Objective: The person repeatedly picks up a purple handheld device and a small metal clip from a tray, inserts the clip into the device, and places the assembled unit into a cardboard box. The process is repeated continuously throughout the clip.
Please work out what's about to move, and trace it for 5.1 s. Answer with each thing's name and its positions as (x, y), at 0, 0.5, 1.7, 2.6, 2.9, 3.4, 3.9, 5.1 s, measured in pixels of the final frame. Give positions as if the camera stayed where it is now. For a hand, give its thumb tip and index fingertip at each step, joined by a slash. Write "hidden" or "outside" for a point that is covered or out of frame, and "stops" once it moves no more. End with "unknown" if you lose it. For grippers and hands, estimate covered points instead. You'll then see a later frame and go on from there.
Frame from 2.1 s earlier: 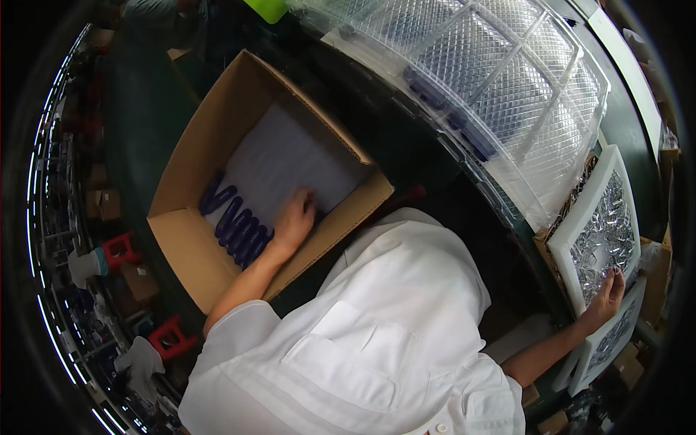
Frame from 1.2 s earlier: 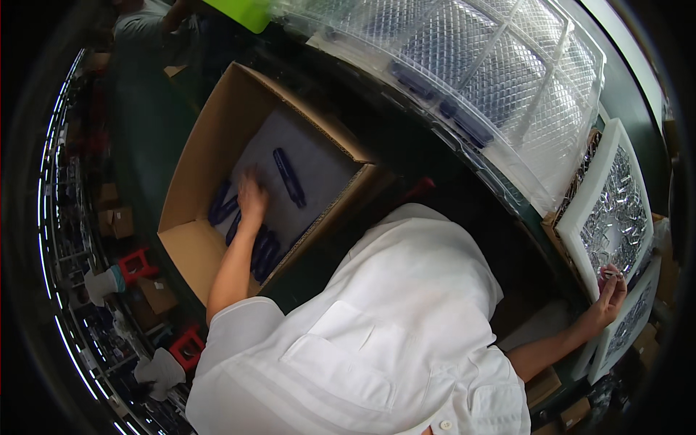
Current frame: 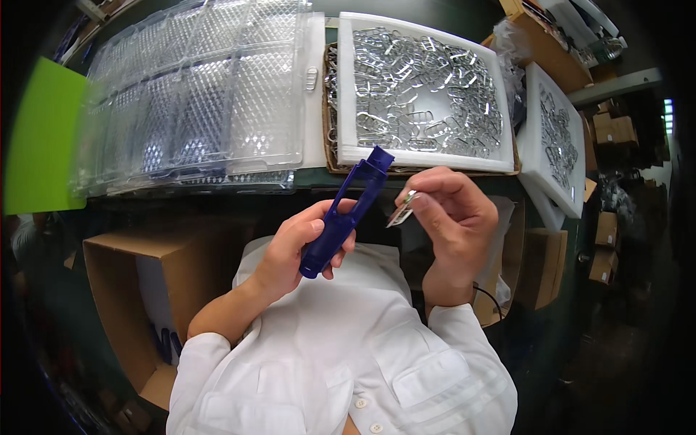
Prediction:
purple plastic device shell: (346, 214) (351, 221) (343, 206) (363, 234) (369, 222) (366, 216) (366, 218) (371, 179)
small chrome metal clip: (401, 210) (352, 211) (339, 207) (376, 223) (379, 215) (378, 204) (367, 230) hidden
left hand: (318, 218)/(352, 205) (327, 240)/(356, 215) (336, 212)/(342, 220) (344, 271)/(344, 225) (347, 262)/(349, 216) (348, 261)/(349, 212) (354, 247)/(358, 233) (353, 197)/(363, 195)
right hand: (409, 199)/(413, 186) (367, 199)/(377, 197) (351, 194)/(362, 173) (386, 208)/(399, 179) (414, 208)/(404, 157) (395, 199)/(385, 158) (371, 231)/(379, 175) (361, 199)/(374, 162)

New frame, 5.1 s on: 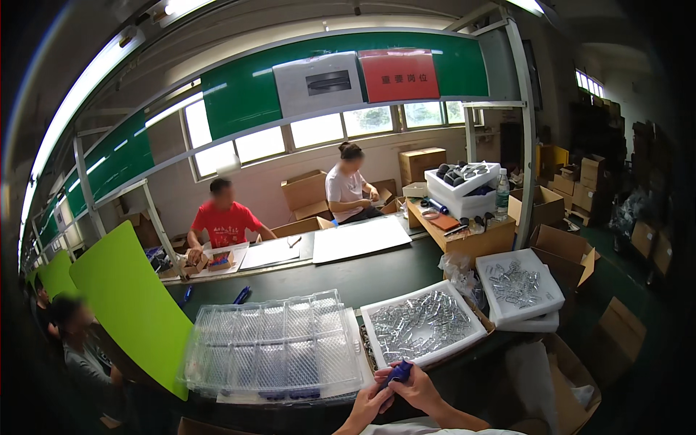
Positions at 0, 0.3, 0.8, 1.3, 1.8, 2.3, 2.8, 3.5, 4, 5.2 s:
purple plastic device shell: (396, 376) (388, 378) (398, 374) (411, 379) (408, 390) (387, 383) (385, 383) (396, 391) stops
small chrome metal clip: hidden hidden hidden (414, 375) (456, 349) hidden hidden hidden hidden hidden
small chrome metal clip: hidden hidden hidden hidden hidden hidden (444, 338) (387, 376) (389, 379) (397, 377)
left hand: (390, 387)/(397, 387) (385, 387)/(389, 373) (390, 379)/(396, 376) (410, 380)/(406, 372) (411, 371)/(409, 371) (391, 373)/(401, 369) (369, 371)/(391, 370) (386, 394)/(395, 382) (383, 390)/(392, 380) (387, 401)/(378, 376)
right hand: (391, 382)/(392, 366) (387, 382)/(388, 366) (392, 380)/(395, 362) (420, 379)/(414, 368) (461, 348)/(461, 336) (462, 335)/(463, 333) (448, 335)/(442, 331) (395, 370)/(394, 364) (395, 371)/(398, 355) (398, 373)/(399, 354)

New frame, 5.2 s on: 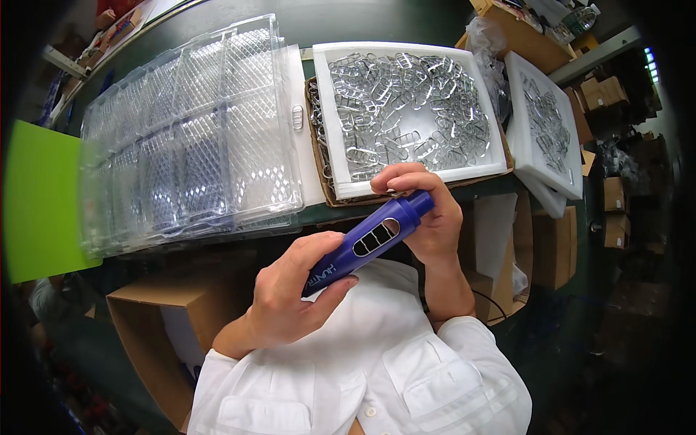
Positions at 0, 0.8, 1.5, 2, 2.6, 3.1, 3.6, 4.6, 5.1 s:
purple plastic device shell: (364, 243) (278, 11) (278, 11) hidden hidden hidden hidden hidden hidden
purple plastic device shell: hidden hidden (250, 348) (252, 345) (195, 329) (182, 320) (138, 356) (345, 238) (345, 233)
small chrome metal clip: hidden hidden hidden (446, 111) (459, 133) (463, 136) (406, 189) (341, 241) (344, 237)
left hand: (348, 280)/(339, 234) outside (205, 356)/(200, 349) (253, 353)/(246, 348) (190, 341)/(194, 337) (189, 328)/(175, 324) (140, 362)/(130, 339) (330, 264)/(347, 231) (342, 248)/(347, 236)
right hand: (377, 220)/(390, 185) (442, 201)/(448, 186) (422, 116)/(409, 107) (451, 116)/(452, 106) (462, 138)/(461, 125) (465, 141)/(465, 121) (421, 178)/(418, 168) (359, 226)/(366, 225) (357, 227)/(365, 219)

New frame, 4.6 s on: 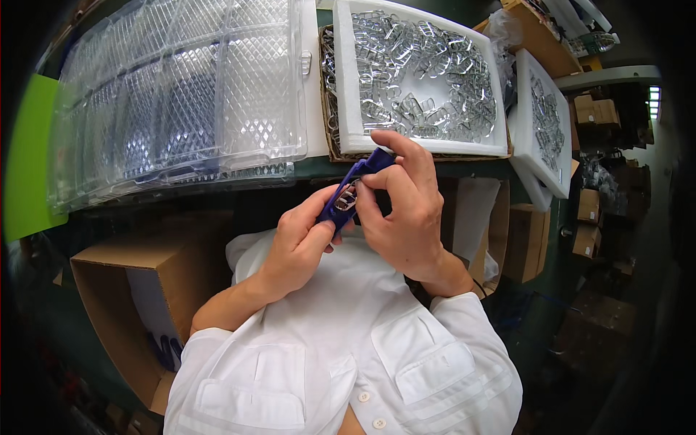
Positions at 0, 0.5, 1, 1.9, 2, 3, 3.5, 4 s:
purple plastic device shell: (348, 196) (347, 191) (353, 193) (359, 181) (357, 176) (403, 151) (383, 168) (362, 175)
small chrome metal clip: (347, 198) (346, 195) (352, 198) (369, 176) (368, 170) (410, 144) (390, 178) (368, 184)
left hand: (327, 225)/(348, 189) (342, 207)/(347, 195) (344, 201)/(343, 205) (332, 217)/(331, 158) (332, 213)/(327, 154) (387, 193)/(399, 140) (374, 200)/(373, 181) (340, 203)/(349, 202)
right hand: (367, 184)/(378, 183) (363, 186)/(376, 177) (364, 185)/(371, 168) (425, 135)/(442, 109) (422, 128)/(436, 104) (434, 145)/(428, 100) (397, 174)/(407, 122) (345, 190)/(356, 135)

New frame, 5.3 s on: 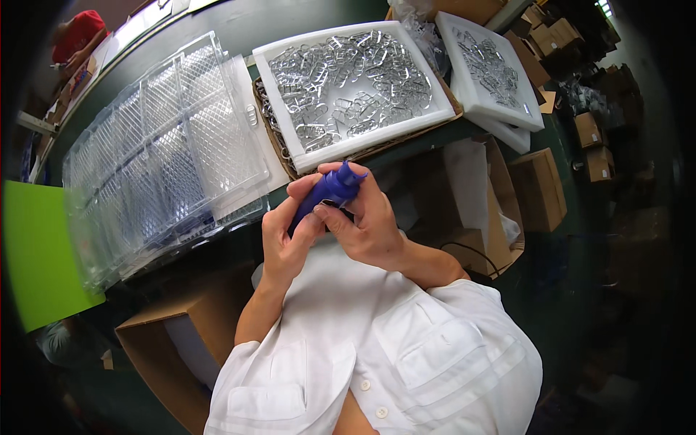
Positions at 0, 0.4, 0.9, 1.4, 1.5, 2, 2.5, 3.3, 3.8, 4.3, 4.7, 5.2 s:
purple plastic device shell: (324, 198) (332, 195) (335, 179) (310, 189) (294, 189) (283, 190) (316, 158) (321, 193) (327, 194) (326, 186) (323, 184) (332, 190)
small chrome metal clip: (329, 204) (338, 203) (344, 182) (410, 121) (490, 74) hidden hidden hidden hidden hidden hidden hidden
small chrome metal clip: hidden hidden hidden hidden hidden (346, 108) (322, 162) (318, 181) (317, 188) (317, 188) (316, 186) (322, 188)
left hand: (315, 215)/(318, 183) (330, 211)/(330, 197) (326, 189)/(318, 183) (292, 173)/(310, 175) (279, 177)/(304, 171) (249, 187)/(288, 174) (323, 179)/(301, 150) (316, 214)/(320, 178) (318, 214)/(326, 187) (316, 201)/(320, 187) (316, 190)/(324, 195) (312, 219)/(313, 185)
right hand: (321, 208)/(323, 170) (337, 205)/(331, 172) (352, 187)/(344, 154) (429, 122)/(427, 110) (493, 81)/(495, 72) (358, 110)/(357, 103) (349, 154)/(334, 144) (333, 176)/(333, 164) (328, 174)/(330, 169) (323, 168)/(326, 144) (322, 177)/(324, 156) (334, 173)/(334, 149)

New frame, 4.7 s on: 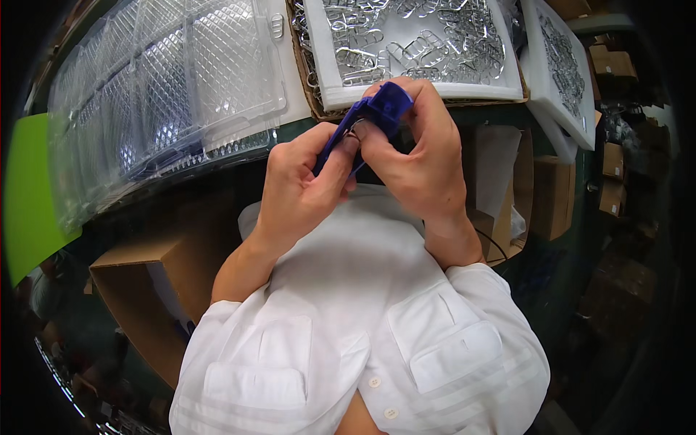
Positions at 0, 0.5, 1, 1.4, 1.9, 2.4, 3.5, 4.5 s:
purple plastic device shell: (358, 130) (371, 143) (358, 163) hidden outside hidden hidden hidden
small chrome metal clip: (352, 134) (361, 142) (373, 152) hidden hidden hidden hidden hidden
purple plastic device shell: hidden hidden hidden hidden hidden hidden (191, 317) (308, 176)
small chrome metal clip: hidden hidden hidden hidden (393, 66) (403, 35) (447, 43) (355, 154)
left hand: (350, 139)/(358, 147) (341, 183)/(350, 133) (335, 203)/(322, 151) unknown
right hand: (363, 125)/(375, 98) (386, 126)/(394, 93) (386, 127)/(380, 88) (425, 102)/(425, 82) (386, 64)/(385, 48) (403, 39)/(392, 27) (458, 35)/(451, 23) (371, 138)/(377, 120)

